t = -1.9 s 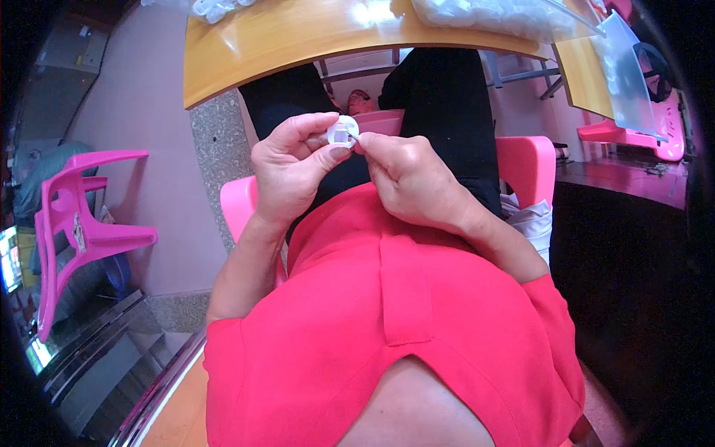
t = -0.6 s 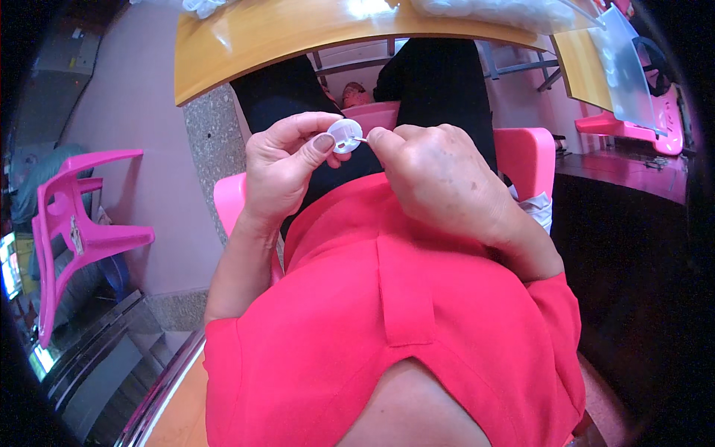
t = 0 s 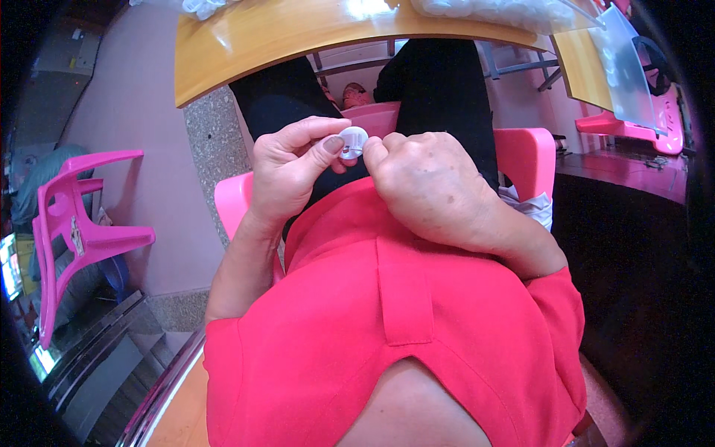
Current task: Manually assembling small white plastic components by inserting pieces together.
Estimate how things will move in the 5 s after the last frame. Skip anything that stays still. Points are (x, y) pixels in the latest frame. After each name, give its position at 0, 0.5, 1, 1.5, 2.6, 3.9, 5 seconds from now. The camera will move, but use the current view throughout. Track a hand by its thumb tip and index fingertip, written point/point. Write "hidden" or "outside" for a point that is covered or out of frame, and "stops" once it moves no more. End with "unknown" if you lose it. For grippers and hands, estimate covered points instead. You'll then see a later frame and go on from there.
small screwdriver with clear handle: (357, 152) (365, 148) (407, 125) (414, 124) (404, 130) (349, 98) (343, 131)
small round white plastic cap: (352, 142) (356, 141) (339, 111) hidden hidden hidden hidden
small round white plastic cap: hidden hidden hidden hidden hidden (358, 128) (331, 117)
left hand: (341, 142)/(349, 124) (343, 137)/(352, 125) (319, 108)/(327, 93) unknown
right hand: (393, 168)/(390, 155) (404, 171)/(398, 155) (440, 144)/(432, 132) (445, 148)/(446, 145) (435, 156)/(435, 149) (372, 123)/(363, 119) (375, 156)/(350, 129)

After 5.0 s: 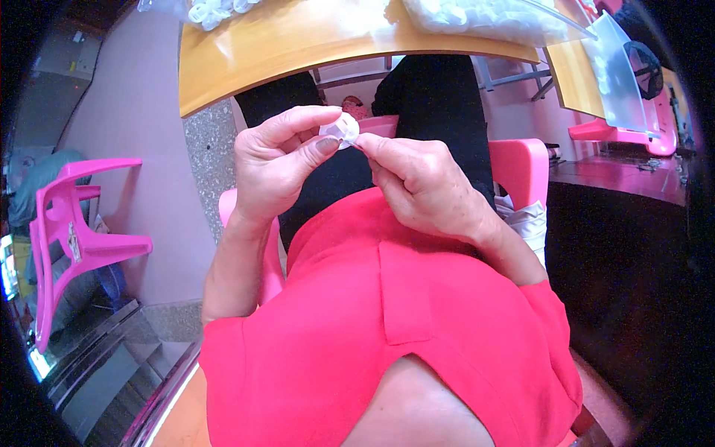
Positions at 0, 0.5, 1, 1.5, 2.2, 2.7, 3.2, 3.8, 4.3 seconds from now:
small screwdriver with clear handle: (351, 143) (353, 135) (359, 130) (360, 128) (363, 130) (367, 131) (370, 132) (367, 132) hidden
small round white plastic cap: (341, 130) (340, 127) (340, 117) (348, 123) (350, 126) (359, 141) (348, 124) (358, 132) (358, 134)
left hand: (335, 145)/(335, 114) (334, 144)/(334, 111) (335, 130)/(333, 98) (344, 139)/(341, 105) (348, 142)/(346, 110) (357, 153)/(359, 131) (334, 136)/(336, 103) (355, 146)/(359, 124) (355, 147)/(359, 121)
right hand: (380, 166)/(358, 141) (379, 161)/(358, 144) (382, 154)/(364, 133) (387, 152)/(373, 132) (389, 154)/(377, 138) (395, 167)/(391, 158) (395, 155)/(388, 148) (396, 159)/(386, 155) (389, 171)/(385, 156)

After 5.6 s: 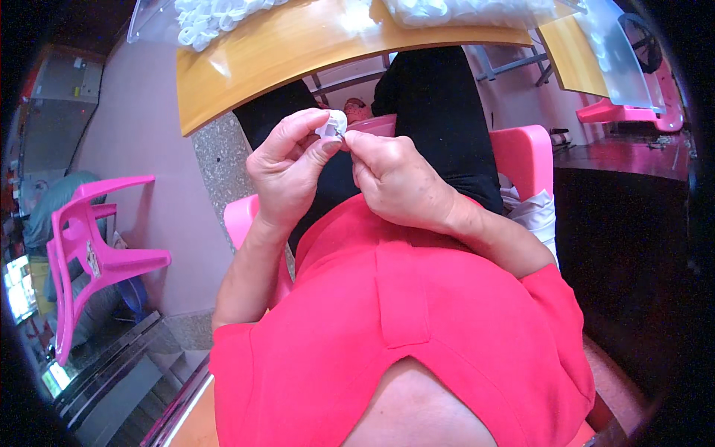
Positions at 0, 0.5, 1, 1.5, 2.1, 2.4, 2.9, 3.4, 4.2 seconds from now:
small screwdriver with clear handle: (340, 134) (343, 137) (346, 139) (349, 139) (345, 140) (342, 143) (346, 131) (351, 127) (359, 121)
left hand: (336, 144)/(326, 117) (342, 146)/(340, 128) (322, 133)/(329, 116) (329, 137)/(334, 120) (328, 135)/(332, 122) (331, 134)/(333, 124) (319, 131)/(326, 117) (333, 138)/(334, 123) (299, 122)/(318, 107)
right hand: (357, 161)/(354, 156) (369, 173)/(369, 162) (380, 159)/(367, 139) (381, 159)/(370, 132) (369, 154)/(373, 143) (362, 156)/(368, 148) (380, 155)/(377, 149) (375, 162)/(371, 152) (391, 140)/(382, 131)

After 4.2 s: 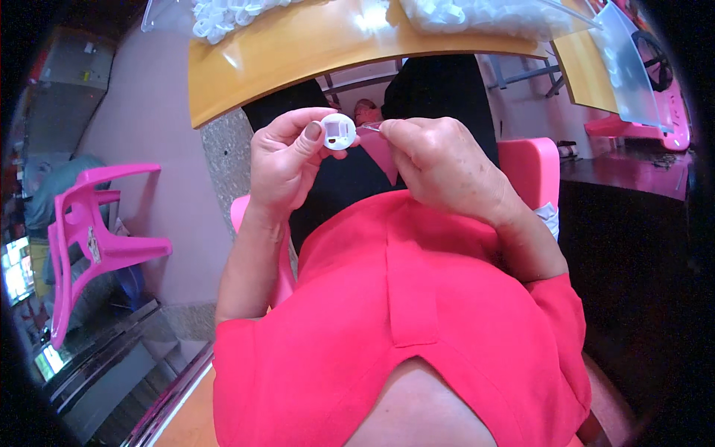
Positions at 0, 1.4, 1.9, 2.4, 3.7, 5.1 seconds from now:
small screwdriver with clear handle: (372, 127) (412, 113) (424, 55) (376, 81) (353, 138) (351, 146)
small round white plastic cap: hidden hidden (424, 73) (357, 108) (340, 152) (336, 147)
left hand: (313, 125)/(332, 111) outside (409, 90)/(424, 83) (365, 129)/(358, 101) (349, 173)/(339, 128) (345, 165)/(334, 127)
right hand: (402, 148)/(394, 139) (433, 132)/(430, 131) (426, 73)/(404, 80) (371, 112)/(359, 113) (378, 154)/(360, 135) (370, 165)/(349, 155)

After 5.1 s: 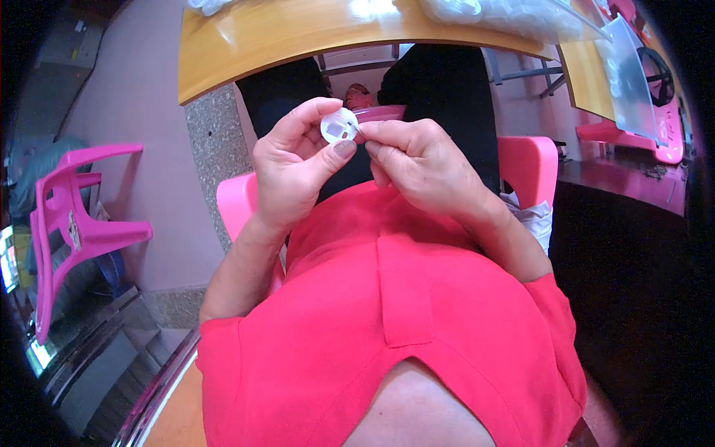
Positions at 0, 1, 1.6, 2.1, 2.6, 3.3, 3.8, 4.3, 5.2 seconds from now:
small screwdriver with clear handle: (354, 126) (359, 126) (359, 136) (361, 131) (358, 128) (363, 131) (360, 129) (354, 138) (380, 131)
small round white plastic cap: (338, 126) hidden (348, 136) (348, 131) (347, 132) (354, 131) (346, 124) (344, 129) (356, 133)
right hand: (374, 148)/(351, 136) (394, 153)/(376, 123) (395, 163)/(380, 140) (393, 154)/(378, 150) (392, 162)/(388, 157) (391, 148)/(375, 147) (380, 149)/(364, 155) (376, 156)/(361, 152) (414, 161)/(409, 151)

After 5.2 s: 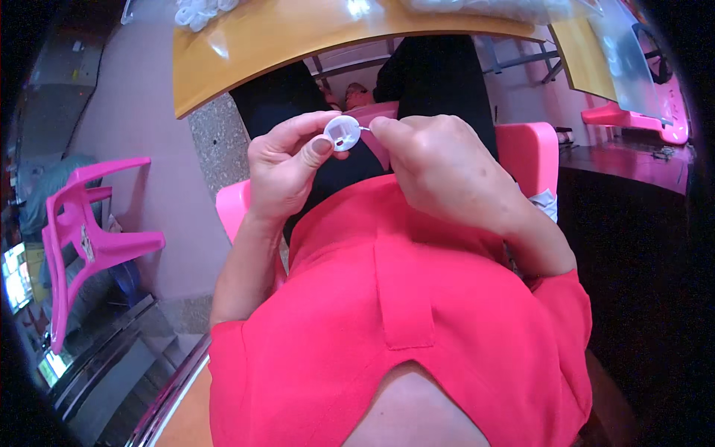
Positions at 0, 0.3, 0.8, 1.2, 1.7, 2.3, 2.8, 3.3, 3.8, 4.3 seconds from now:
small screwdriver with clear handle: (365, 129) (357, 143) (357, 147) (354, 154) (389, 110) (393, 128) (397, 132) (408, 38) (345, 88) (346, 137)
small round white plastic cap: (342, 133) (345, 137) (348, 140) (348, 145) (273, 35) hidden hidden hidden hidden hidden
small round white plastic cap: hidden hidden hidden hidden hidden hidden hidden (379, 69) (335, 121) (322, 131)
left hand: (332, 145)/(337, 119) (328, 146)/(338, 117) (334, 147)/(343, 121) (338, 148)/(343, 129) (245, 38)/(251, 21) outside outside (382, 71)/(382, 51) (326, 135)/(326, 94) (313, 143)/(318, 105)
right hand: (401, 156)/(396, 147) (398, 166)/(388, 147) (394, 170)/(390, 152) (385, 168)/(388, 157) (421, 137)/(415, 126) (435, 148)/(429, 139) (430, 151)/(423, 143) (408, 72)/(397, 48) (362, 120)/(343, 98) (383, 153)/(347, 127)

